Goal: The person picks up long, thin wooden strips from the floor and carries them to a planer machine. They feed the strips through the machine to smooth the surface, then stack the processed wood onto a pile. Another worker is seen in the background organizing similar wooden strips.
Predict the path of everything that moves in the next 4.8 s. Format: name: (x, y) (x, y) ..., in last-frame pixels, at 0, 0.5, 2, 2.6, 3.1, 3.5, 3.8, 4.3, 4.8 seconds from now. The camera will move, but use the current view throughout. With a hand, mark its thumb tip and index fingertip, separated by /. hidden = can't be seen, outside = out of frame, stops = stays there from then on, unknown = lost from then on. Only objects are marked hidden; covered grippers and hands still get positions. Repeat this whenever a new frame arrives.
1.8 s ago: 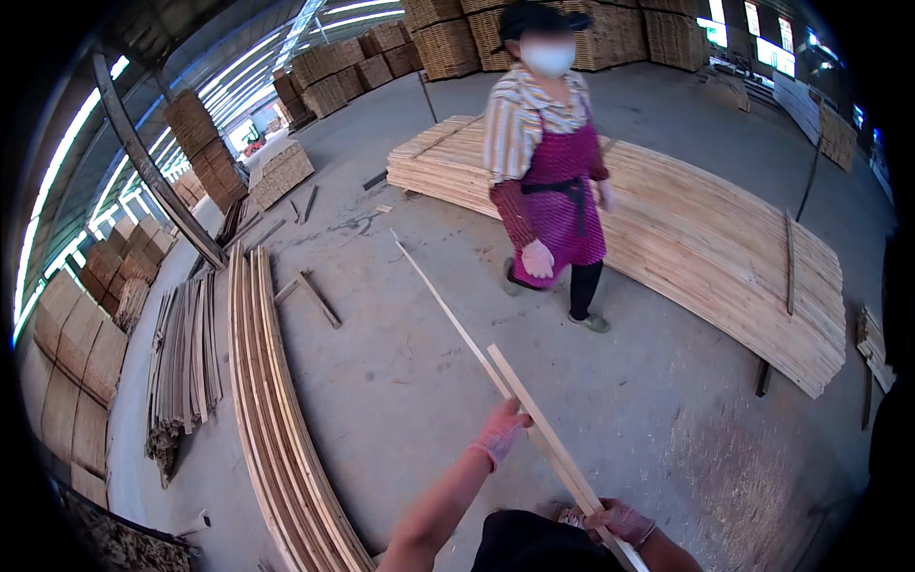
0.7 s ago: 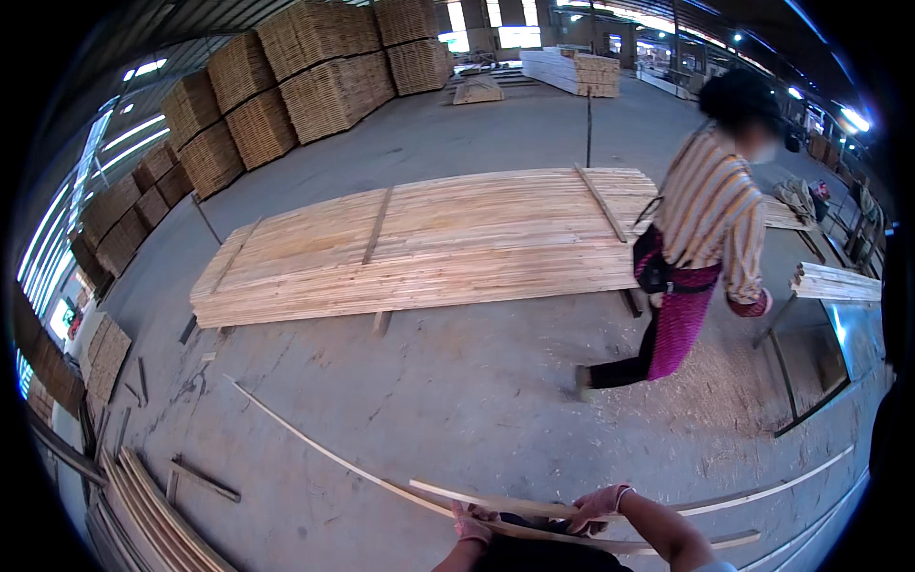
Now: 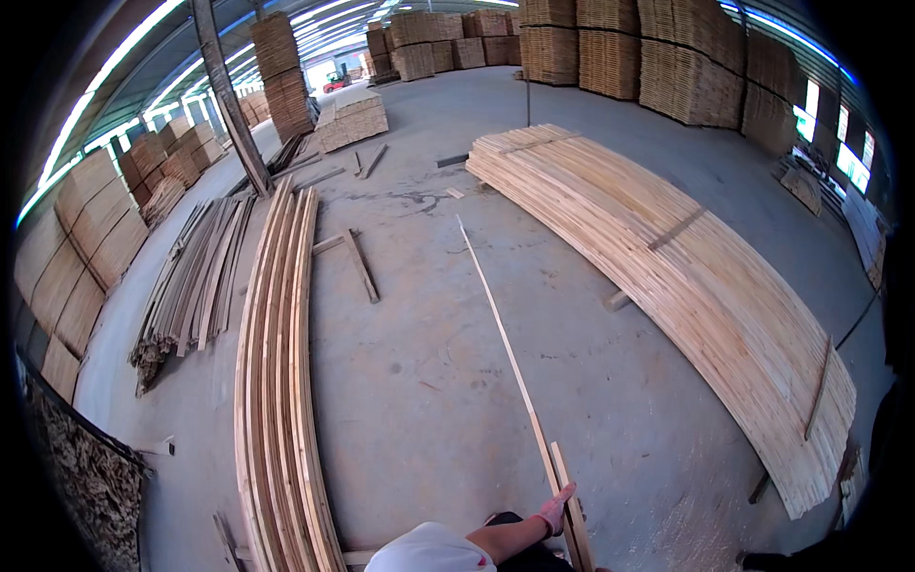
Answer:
long thin wooden strip: (526, 400) (535, 392) (648, 261) (574, 232) (632, 229) (651, 208) (651, 200) (649, 205) (662, 214)
shorter thin wooden strip: (586, 558) (587, 526) (695, 523) (711, 418) (750, 378) (763, 355) (761, 345) (760, 351) (770, 361)
left hand: (574, 484)/(582, 498) (590, 490)/(587, 497) (642, 343)/(640, 336) (680, 319)/(669, 312) (720, 292)/(711, 291) (731, 271)/(724, 271) (723, 260)/(717, 260) stops
right hand: outside (608, 557)/(608, 556) (675, 529)/(683, 522) (718, 474)/(723, 466) (758, 433)/(757, 426) (769, 405)/(768, 397) (768, 400)/(769, 391) (765, 409)/(768, 397) (767, 406)/(764, 407)

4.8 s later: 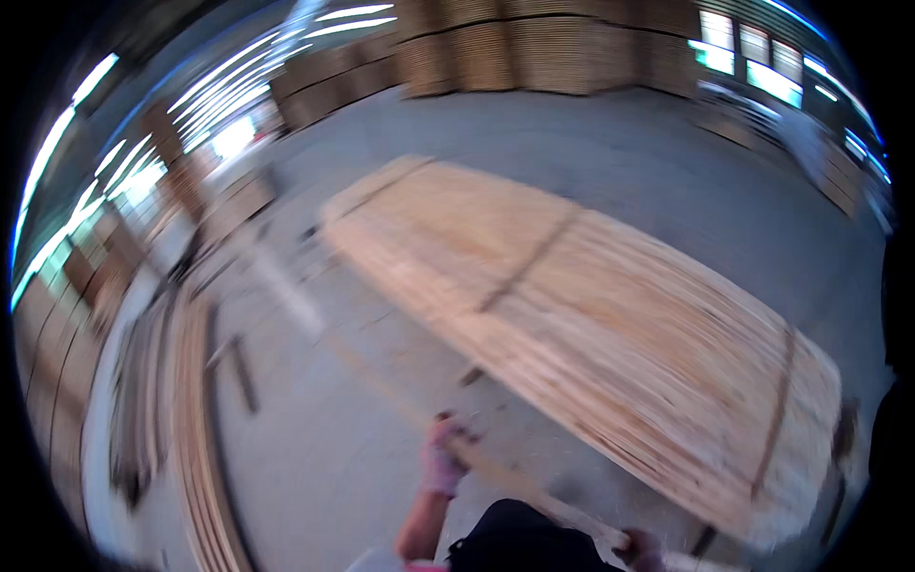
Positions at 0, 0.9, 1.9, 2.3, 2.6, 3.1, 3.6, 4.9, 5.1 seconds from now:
long thin wooden strip: (350, 357) (410, 320) (410, 327) (415, 363) (445, 394) (439, 357) (404, 297) (471, 367) (479, 376)
shorter thin wooden strip: (586, 526) (615, 506) (576, 481) (610, 515) (636, 549) (625, 510) (562, 428) (563, 440) (561, 455)
left hand: (451, 423)/(450, 414) (503, 411)/(507, 403) (517, 417)/(513, 408) (516, 427)/(517, 421) (526, 448)/(526, 446) (509, 405)/(512, 407) (446, 330)/(450, 335) (514, 387)/(515, 391) (519, 392)/(519, 396)
right hand: (619, 542)/(620, 537) (650, 530)/(660, 512) (642, 515)/(647, 492) (666, 567)/(673, 547) outside (667, 558)/(675, 545) (591, 458)/(601, 454) (579, 452)/(588, 445) (575, 467)/(584, 459)

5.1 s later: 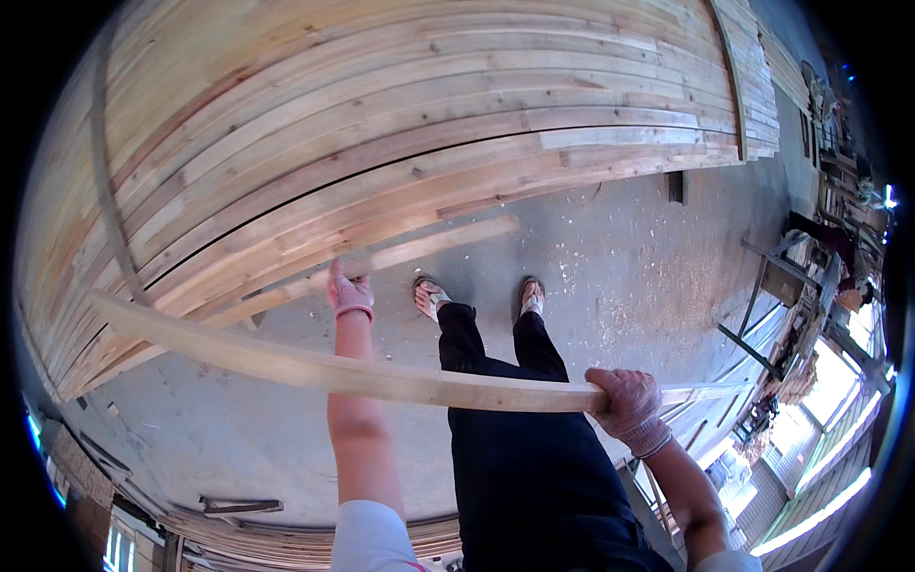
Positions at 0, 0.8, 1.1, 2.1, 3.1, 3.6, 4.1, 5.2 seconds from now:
long thin wooden strip: (272, 297) (234, 280) stops
shorter thin wooden strip: (550, 396) (643, 375) (673, 347) (655, 191) (647, 167) (653, 171) (660, 170) (630, 169)
left hand: (334, 258)/(338, 257) (264, 389)/(290, 364) (347, 414)/(339, 405) (531, 176)/(505, 188) (427, 201)/(422, 210) (434, 202)/(425, 207) (458, 199)/(441, 203) (435, 212)/(430, 213)
right hand: (592, 406)/(594, 382) (658, 375)/(661, 365) (698, 343)/(698, 330) (723, 200)/(716, 185) (710, 166)/(702, 154) (717, 165)/(710, 153) (703, 171)/(697, 162) (664, 174)/(661, 174)

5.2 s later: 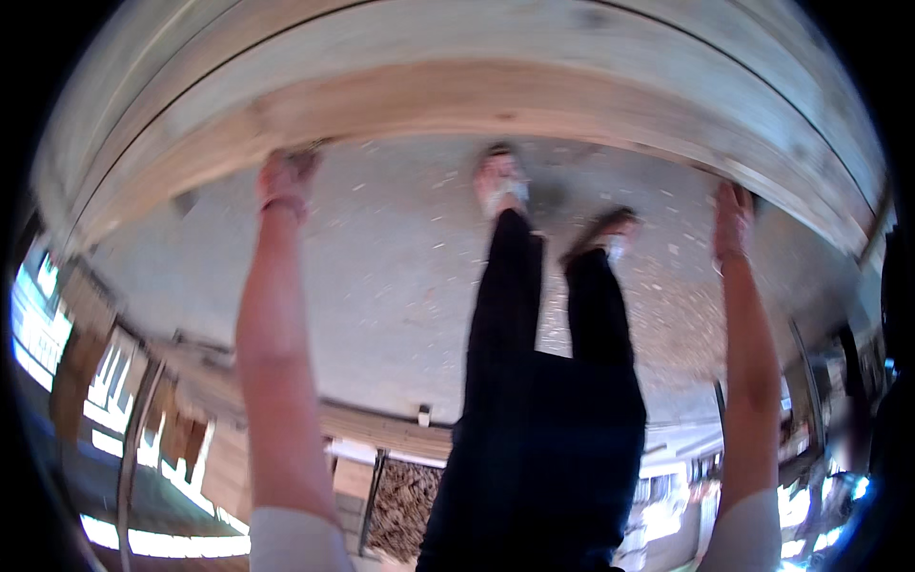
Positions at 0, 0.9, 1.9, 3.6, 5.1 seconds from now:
shorter thin wooden strip: (643, 140) (609, 121) (640, 220) (625, 152) (746, 169)
left hand: (282, 139)/(293, 135) (418, 106)/(432, 99) (425, 162)/(414, 151) (325, 137)/(277, 133) (305, 194)/(282, 177)
right hand: (725, 184)/(722, 182) (708, 143)/(691, 133) (734, 277)/(730, 248) (748, 177)/(718, 174) (669, 364)/(663, 370)

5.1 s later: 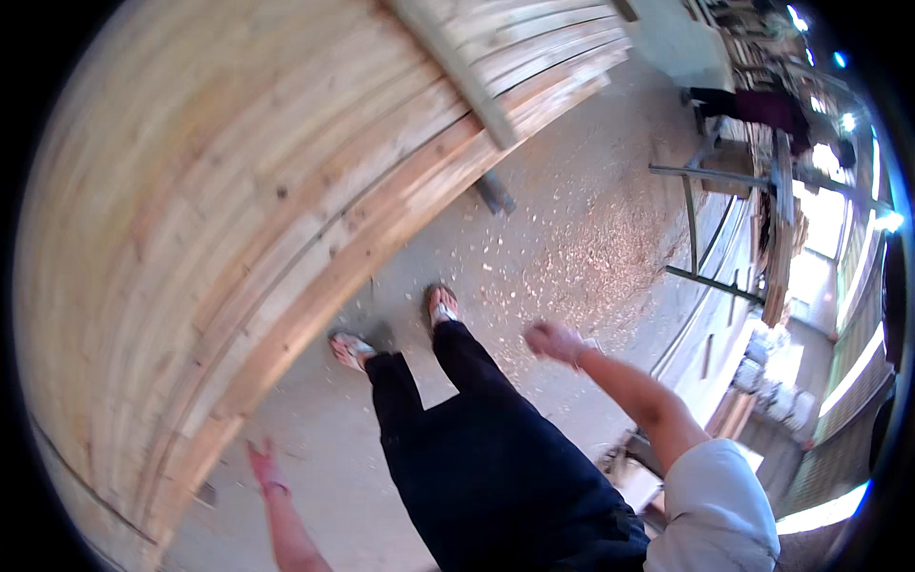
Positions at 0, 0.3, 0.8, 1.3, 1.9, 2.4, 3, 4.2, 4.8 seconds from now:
bunch of pale wooden strips: hidden hidden (772, 183) (772, 183) (763, 183) (781, 196) (783, 207) (803, 224) (803, 224)
left hand: (267, 439)/(249, 439) (331, 482)/(335, 492) (357, 357)/(339, 344) (685, 308)/(659, 290) (766, 247)/(749, 241) (762, 252)/(750, 247) (759, 259)/(748, 256) (752, 210)/(733, 203) (763, 202)/(751, 194)
right hand: (525, 335)/(531, 341) (578, 481)/(576, 491) (546, 511)/(538, 516) (717, 400)/(710, 394) (730, 366)/(724, 365) (762, 323)/(750, 314) (767, 292)/(759, 286) (764, 284)/(754, 275) (766, 284)/(756, 275)

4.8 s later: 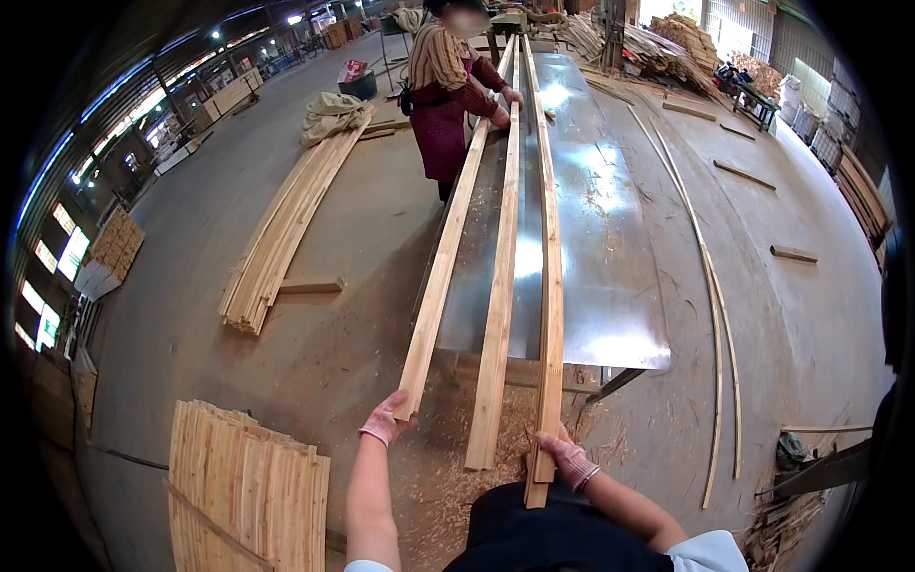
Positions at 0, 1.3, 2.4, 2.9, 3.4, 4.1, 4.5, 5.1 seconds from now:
bunch of pale wooden strips: (508, 229) (508, 229) (476, 249) (469, 251) (466, 245) (473, 312) (462, 292) (464, 261)
bunch of tan wooden strips: (552, 236) (555, 242) (554, 253) stops
bunch of light wooden strips: (455, 222) (455, 228) (463, 246) (461, 248) (463, 254) (449, 318) (454, 293) (457, 261)
left hand: (404, 392)/(406, 391) (406, 372)/(407, 373) (434, 416)/(442, 408) (435, 414)/(443, 404) (426, 469)/(427, 450) (420, 458)/(433, 446) (435, 442)/(443, 439) (445, 442)/(439, 421)
right hand: (541, 437)/(543, 421) (542, 437)/(545, 421) (549, 433)/(562, 412) (455, 409)/(467, 405) (445, 414)/(454, 407) (457, 431)/(460, 426) (445, 438)/(447, 429) (449, 434)/(451, 427)

